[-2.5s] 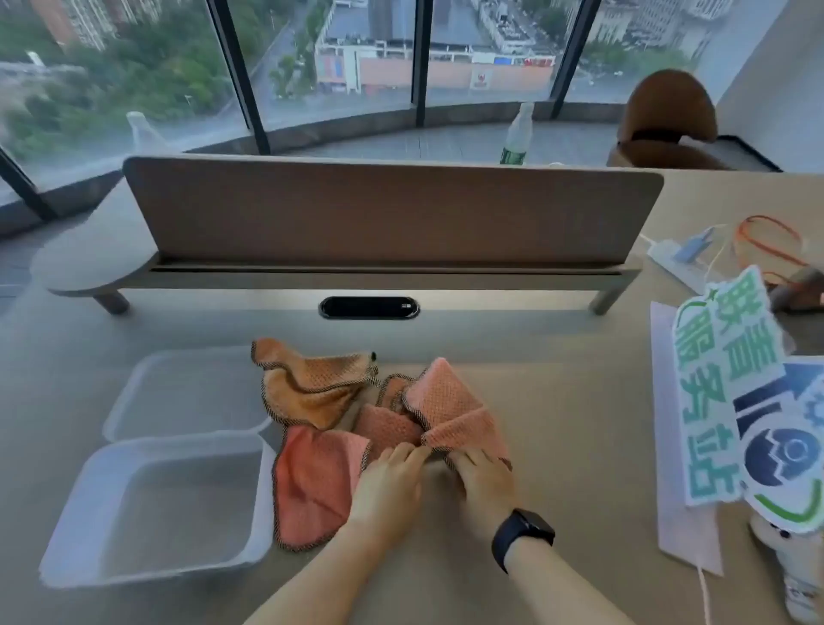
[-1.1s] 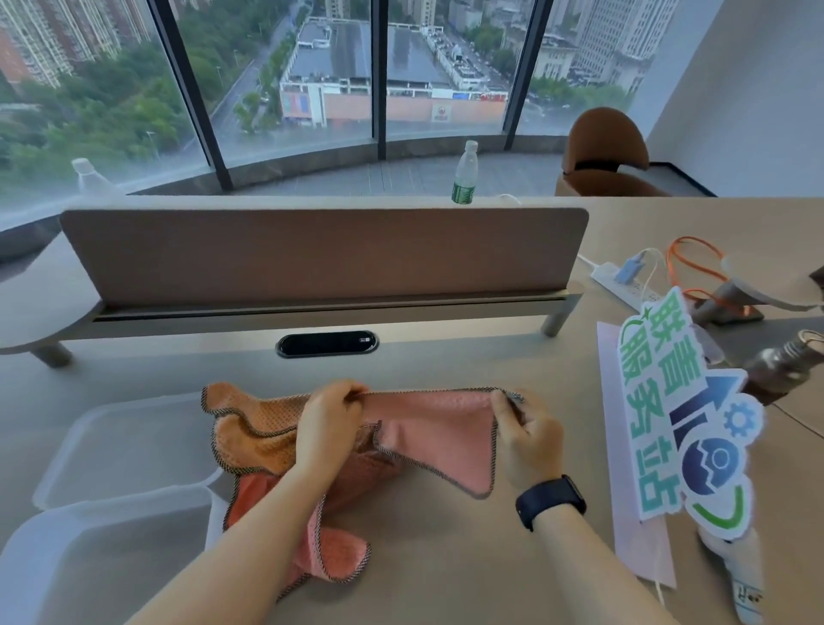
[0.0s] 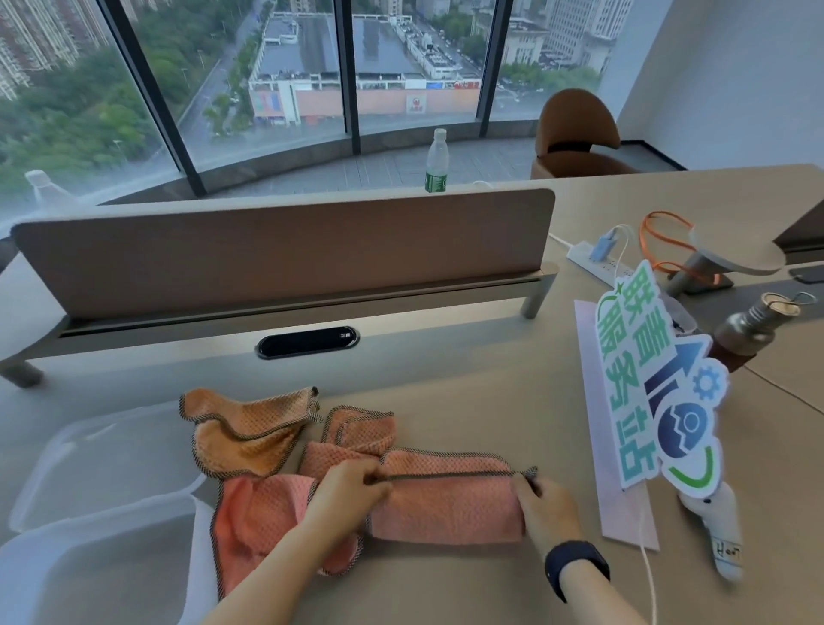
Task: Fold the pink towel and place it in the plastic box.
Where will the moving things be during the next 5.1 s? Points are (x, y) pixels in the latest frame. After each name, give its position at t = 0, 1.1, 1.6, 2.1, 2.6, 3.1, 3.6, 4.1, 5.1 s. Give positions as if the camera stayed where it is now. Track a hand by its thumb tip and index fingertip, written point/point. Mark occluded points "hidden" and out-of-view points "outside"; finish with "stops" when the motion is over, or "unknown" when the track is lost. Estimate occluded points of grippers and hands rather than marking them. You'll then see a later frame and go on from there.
light pink towel: (448, 500) (448, 485) (422, 481) (422, 485) (425, 511) (430, 499) (429, 483) (430, 483) (134, 537)
left hand: (391, 487)/(390, 491) (385, 509)/(417, 476) (406, 553)/(418, 516) (400, 568)/(397, 554) (376, 597)/(390, 588) (408, 492)/(401, 508) (407, 449)/(396, 469) (412, 464)/(391, 457) (122, 508)/(107, 518)
right hand: (518, 479)/(513, 501) (455, 493)/(457, 486) (445, 490)/(433, 472) (436, 583)/(428, 559) (444, 587)/(443, 575) (456, 490)/(451, 473) (448, 454)/(456, 463) (448, 463)/(462, 465) (221, 500)/(194, 505)

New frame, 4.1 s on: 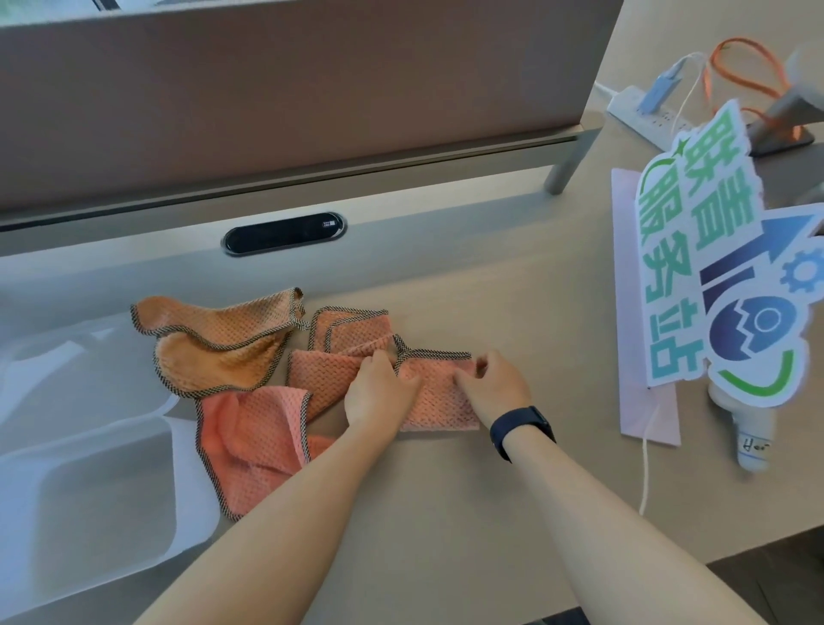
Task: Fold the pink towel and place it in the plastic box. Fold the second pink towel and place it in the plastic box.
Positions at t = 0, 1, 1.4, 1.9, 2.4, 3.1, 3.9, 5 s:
light pink towel: (436, 393) (108, 468) (63, 526) (84, 531) (94, 526) stops
bright coral pink towel: (254, 441) (254, 441) (254, 441) (254, 441) (254, 441) (254, 472) (322, 432) (424, 418)
left hand: (415, 371)/(391, 363) (64, 448)/(46, 461) (19, 508)/(2, 528) (23, 530)/(41, 526) (59, 474)/(59, 495) (276, 430)/(319, 415) (305, 397)/(299, 378) (361, 453)/(349, 457)
right hand: (456, 368)/(471, 369) (185, 433)/(149, 442) (118, 501)/(112, 492) (143, 497)/(135, 487) (98, 449)/(103, 452) (292, 438)/(282, 431) (413, 399)/(410, 401) (474, 426)/(496, 434)

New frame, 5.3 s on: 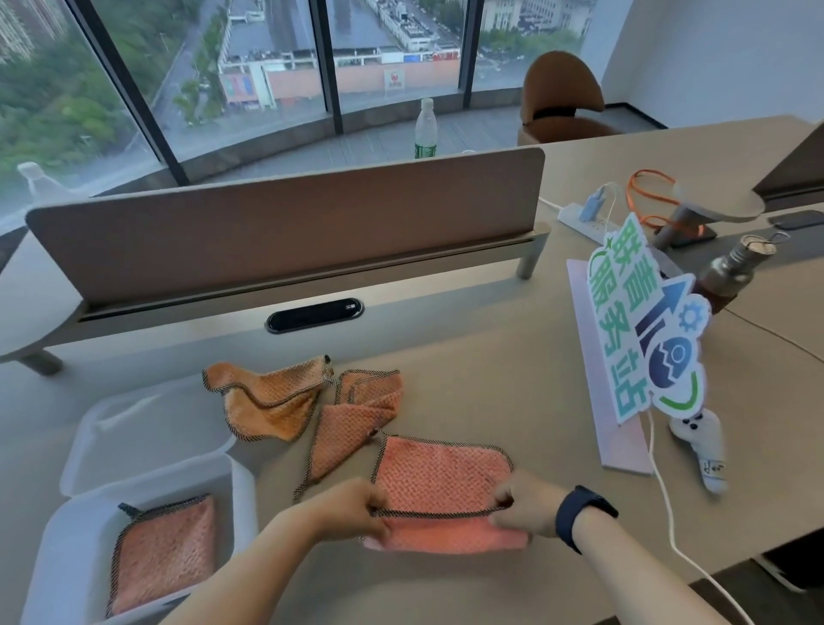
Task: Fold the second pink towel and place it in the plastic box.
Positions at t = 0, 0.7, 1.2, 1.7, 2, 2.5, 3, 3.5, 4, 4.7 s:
bright coral pink towel: (444, 495) (443, 477) (446, 473) (447, 473) (423, 463) (424, 464) (424, 463) (428, 479) (430, 466) (427, 454)
left hand: (383, 539)/(370, 529) (393, 436)/(386, 443) (395, 441)/(381, 439) (399, 482)/(412, 456) (404, 529)/(391, 509) (394, 518)/(398, 511) (414, 585)/(417, 529) (408, 549)/(410, 548) (409, 471)/(410, 470) (402, 423)/(387, 438)
right hand: (494, 523)/(507, 525) (488, 449)/(495, 460) (487, 434)/(486, 419) (445, 487)/(451, 464) (430, 485)/(420, 447) (456, 541)/(436, 526) (444, 540)/(438, 536) (459, 562)/(455, 550) (455, 460)/(450, 445) (443, 423)/(454, 433)

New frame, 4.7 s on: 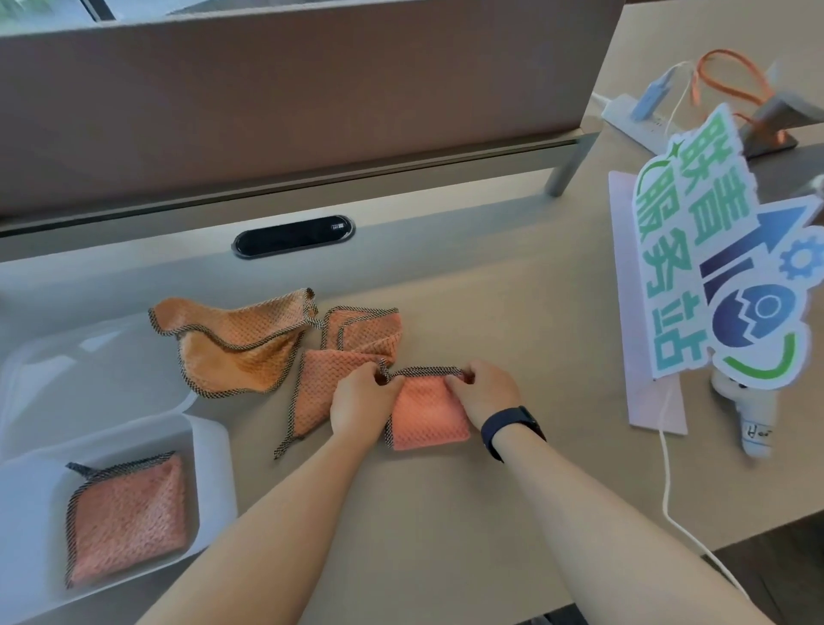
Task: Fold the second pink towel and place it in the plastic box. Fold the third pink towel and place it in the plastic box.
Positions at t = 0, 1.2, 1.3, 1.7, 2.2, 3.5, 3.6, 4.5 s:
bright coral pink towel: (429, 408) (302, 407) (229, 424) (104, 496) (114, 521) (121, 516) stops
dusky salmon pink towel: (337, 363) (337, 363) (337, 363) (337, 363) (337, 363) (337, 359) (339, 359) (346, 404)
left hand: (400, 374)/(382, 391) (263, 403)/(234, 400) (186, 421)/(155, 444) (49, 514)/(48, 491) (43, 529)/(73, 515) (311, 376)/(306, 348) (315, 378)/(307, 342) (343, 359)/(341, 356)
right hand: (449, 374)/(461, 385) (332, 397)/(351, 377) (256, 414)/(270, 395) (141, 489)/(133, 482) (150, 492)/(148, 492) (369, 325)/(356, 317) (361, 323)/(355, 318) (342, 337)/(340, 336)

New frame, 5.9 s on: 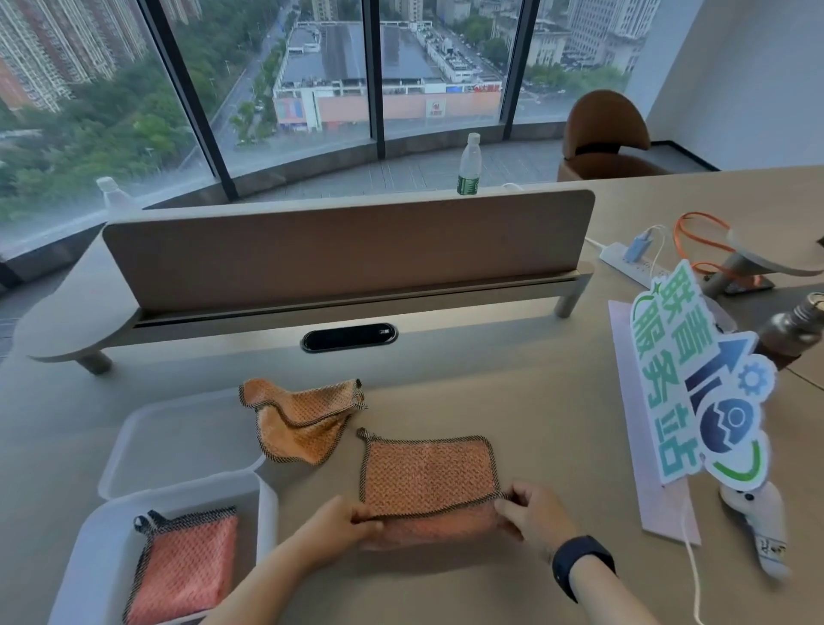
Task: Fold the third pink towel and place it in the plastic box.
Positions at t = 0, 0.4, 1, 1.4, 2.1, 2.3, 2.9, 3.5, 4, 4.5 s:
dusky salmon pink towel: (429, 491) (430, 477) (430, 473) (425, 472) (417, 479) (415, 482) (416, 493) (417, 497) (417, 507) (422, 483)
left hand: (379, 528)/(370, 544) (375, 453)/(363, 474) (378, 438)/(376, 455) (385, 462)/(390, 450) (395, 558)/(393, 501) (416, 568)/(411, 510) (396, 582)/(398, 557) (382, 595)/(397, 570) (388, 573)/(396, 569) (399, 461)/(394, 460)
right hand: (496, 508)/(503, 518) (484, 444)/(491, 456) (483, 444)/(488, 451) (453, 470)/(454, 470) (435, 494)/(429, 473) (435, 495)/(424, 469) (451, 591)/(435, 571) (453, 567)/(440, 551) (450, 559)/(444, 554) (451, 458)/(448, 467)

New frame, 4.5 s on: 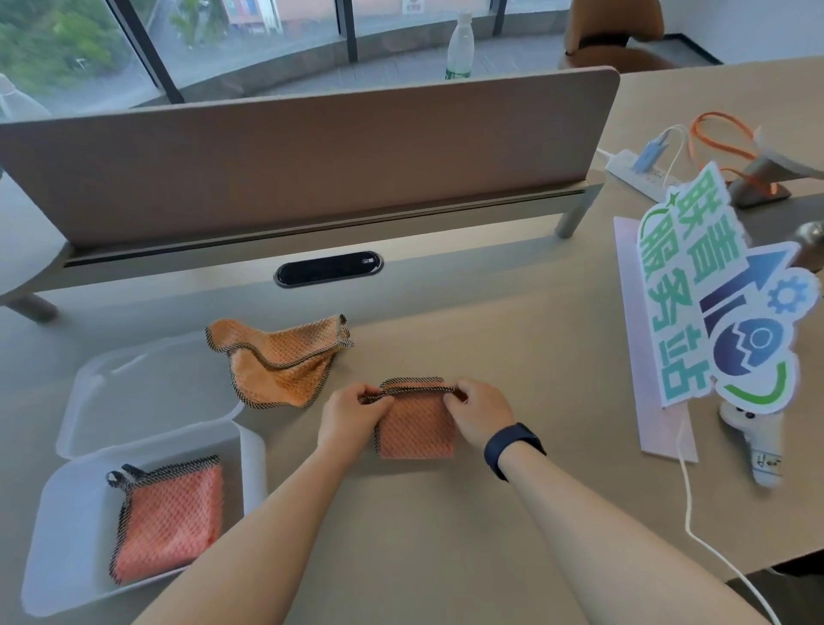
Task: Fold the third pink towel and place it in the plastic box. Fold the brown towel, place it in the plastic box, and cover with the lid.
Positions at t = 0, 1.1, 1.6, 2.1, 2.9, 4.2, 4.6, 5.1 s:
dusky salmon pink towel: (417, 420) (413, 411) (394, 424) (235, 421) (158, 521) (138, 515) stops
left hand: (391, 399)/(386, 399) (395, 412)/(382, 424) (382, 432)/(381, 428) (201, 424)/(208, 415) (123, 508)/(102, 498) (258, 384)/(265, 377) (278, 387)/(284, 386) (280, 387)/(292, 381)
right hand: (447, 393)/(444, 402) (434, 408)/(441, 409) (406, 417)/(415, 421) (255, 410)/(267, 385) (194, 497)/(184, 456) (328, 359)/(316, 342) (337, 343)/(323, 333) (343, 324)/(330, 325)

